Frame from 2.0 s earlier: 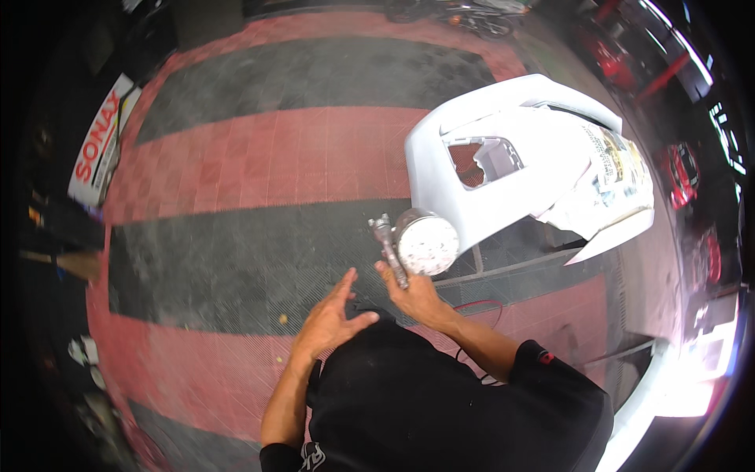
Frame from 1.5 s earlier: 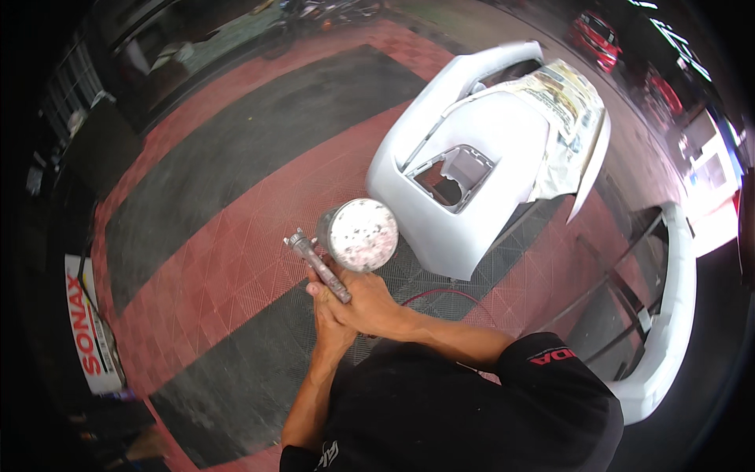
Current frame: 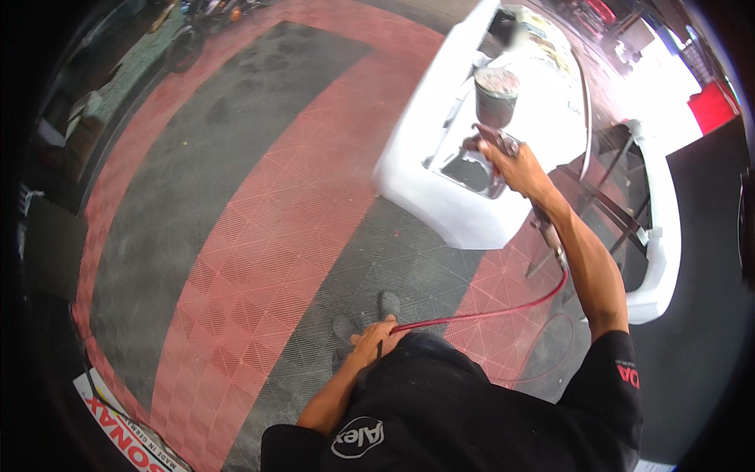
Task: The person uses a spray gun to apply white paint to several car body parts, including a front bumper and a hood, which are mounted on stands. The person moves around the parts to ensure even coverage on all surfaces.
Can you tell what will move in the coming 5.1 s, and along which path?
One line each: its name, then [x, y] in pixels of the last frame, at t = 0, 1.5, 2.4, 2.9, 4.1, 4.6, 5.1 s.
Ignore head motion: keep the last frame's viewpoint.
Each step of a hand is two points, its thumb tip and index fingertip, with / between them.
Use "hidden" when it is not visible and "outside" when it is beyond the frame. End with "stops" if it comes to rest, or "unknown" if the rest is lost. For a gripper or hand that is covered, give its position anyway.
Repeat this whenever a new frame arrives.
metal spray gun with paint cup: [498, 138] [543, 76] [604, 111] [565, 119] [589, 138] [545, 198] [583, 156]
red air hose: [495, 313] [509, 306] [493, 313] [467, 315] [472, 305] [475, 354] [492, 307]
left hand: [407, 331]/[401, 331] [407, 323]/[399, 328] [389, 319]/[379, 325] [374, 325]/[363, 331] [386, 314]/[373, 322] [393, 336]/[381, 334] [419, 326]/[404, 330]
right hand: [483, 147]/[481, 144] [516, 68]/[529, 96] [588, 92]/[585, 114] [542, 112]/[537, 124] [572, 131]/[568, 145] [526, 201]/[529, 216] [564, 158]/[564, 172]

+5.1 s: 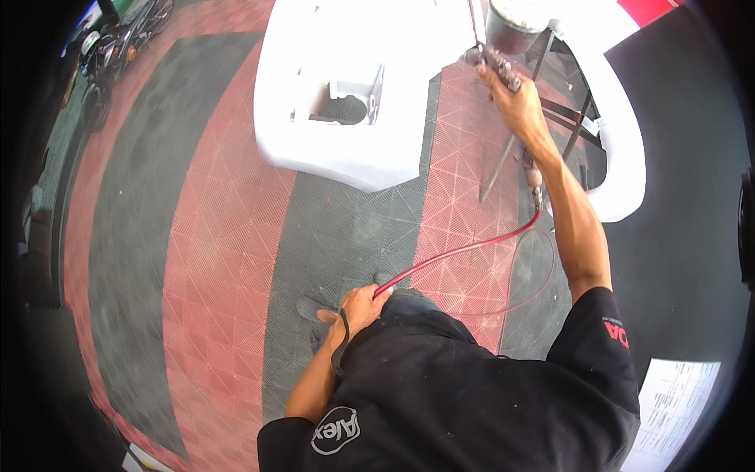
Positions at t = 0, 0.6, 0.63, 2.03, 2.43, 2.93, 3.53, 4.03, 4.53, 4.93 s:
metal spray gun with paint cup: [501, 65] [490, 61] [493, 58] [415, 232] [424, 222] [334, 194] [439, 223] [368, 189] [456, 203] [406, 185]
red air hose: [460, 249] [475, 242] [474, 240] [380, 339] [253, 319] [223, 337] [255, 315] [250, 335] [288, 321] [285, 331]
left hand: [391, 290]/[380, 299] [424, 297]/[408, 307] [424, 295]/[408, 307] [365, 359]/[355, 364] [236, 364]/[242, 376] [208, 387]/[217, 401] [233, 363]/[239, 378] [240, 385]/[250, 395] [267, 364]/[269, 371] [282, 377]/[289, 384]
right hand: [478, 73]/[486, 89] [470, 75]/[468, 67] [471, 69]/[471, 64] [406, 246]/[409, 243] [409, 212]/[411, 209] [318, 196]/[334, 186] [423, 207]/[416, 211] [355, 184]/[350, 202] [436, 197]/[425, 213] [394, 183]/[398, 181]

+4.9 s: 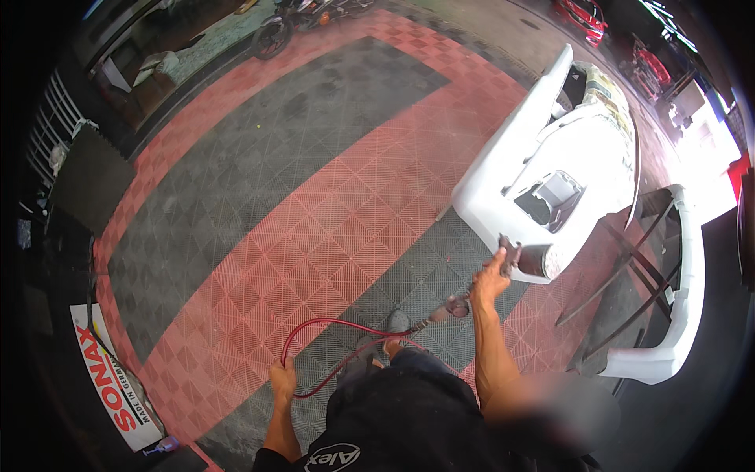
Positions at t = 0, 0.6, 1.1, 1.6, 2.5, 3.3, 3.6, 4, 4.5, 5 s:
metal spray gun with paint cup: [510, 258] [551, 283] [520, 213] [572, 213] [507, 275] [563, 127] [579, 89] [596, 61] [623, 107] [616, 191]
red air hose: [321, 320] [355, 311] [387, 325] [381, 287] [315, 161] [400, 116] [437, 100] [430, 70] [475, 88] [456, 101]
left hand: [289, 355]/[290, 364] [295, 317]/[288, 327] [326, 318]/[317, 325] [313, 280]/[306, 288] [258, 112]/[247, 119] [529, 146]/[565, 127] [578, 91]/[578, 101] [605, 64]/[592, 71] [634, 109]/[617, 114] [622, 200]/[601, 196]
right hand: [503, 251]/[503, 252] [542, 272]/[526, 285] [507, 208]/[518, 199] [560, 202]/[554, 209] [520, 259]/[508, 257] [543, 86]/[565, 123] [500, 87]/[528, 133] [366, 204]/[358, 237] [307, 176]/[298, 180] [309, 167]/[303, 167]

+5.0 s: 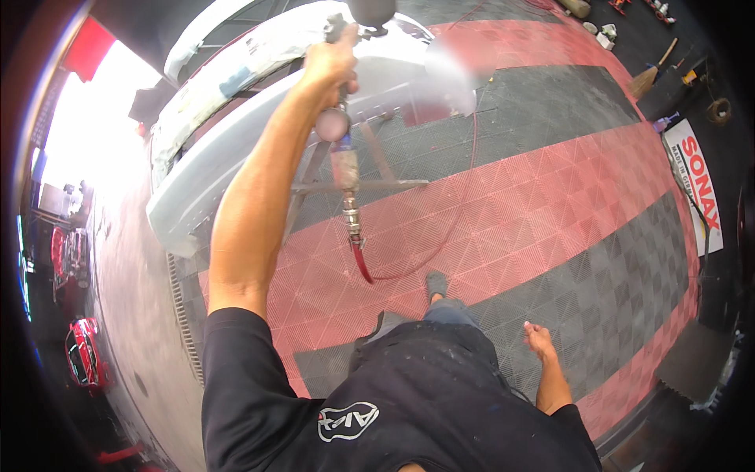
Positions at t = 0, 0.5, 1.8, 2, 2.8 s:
metal spray gun with paint cup: [344, 41] [474, 92] [190, 272] [195, 276] [230, 289]
red air hose: [401, 276] [422, 283] [354, 319] [366, 323] [401, 310]
left hand: [361, 25]/[357, 55] [474, 93]/[462, 112] [188, 263]/[210, 266] [192, 270]/[211, 272] [228, 287]/[243, 286]
right hand: [527, 323]/[527, 330] [535, 365]/[532, 372] [582, 277]/[586, 281] [601, 270]/[605, 277] [630, 273]/[636, 280]

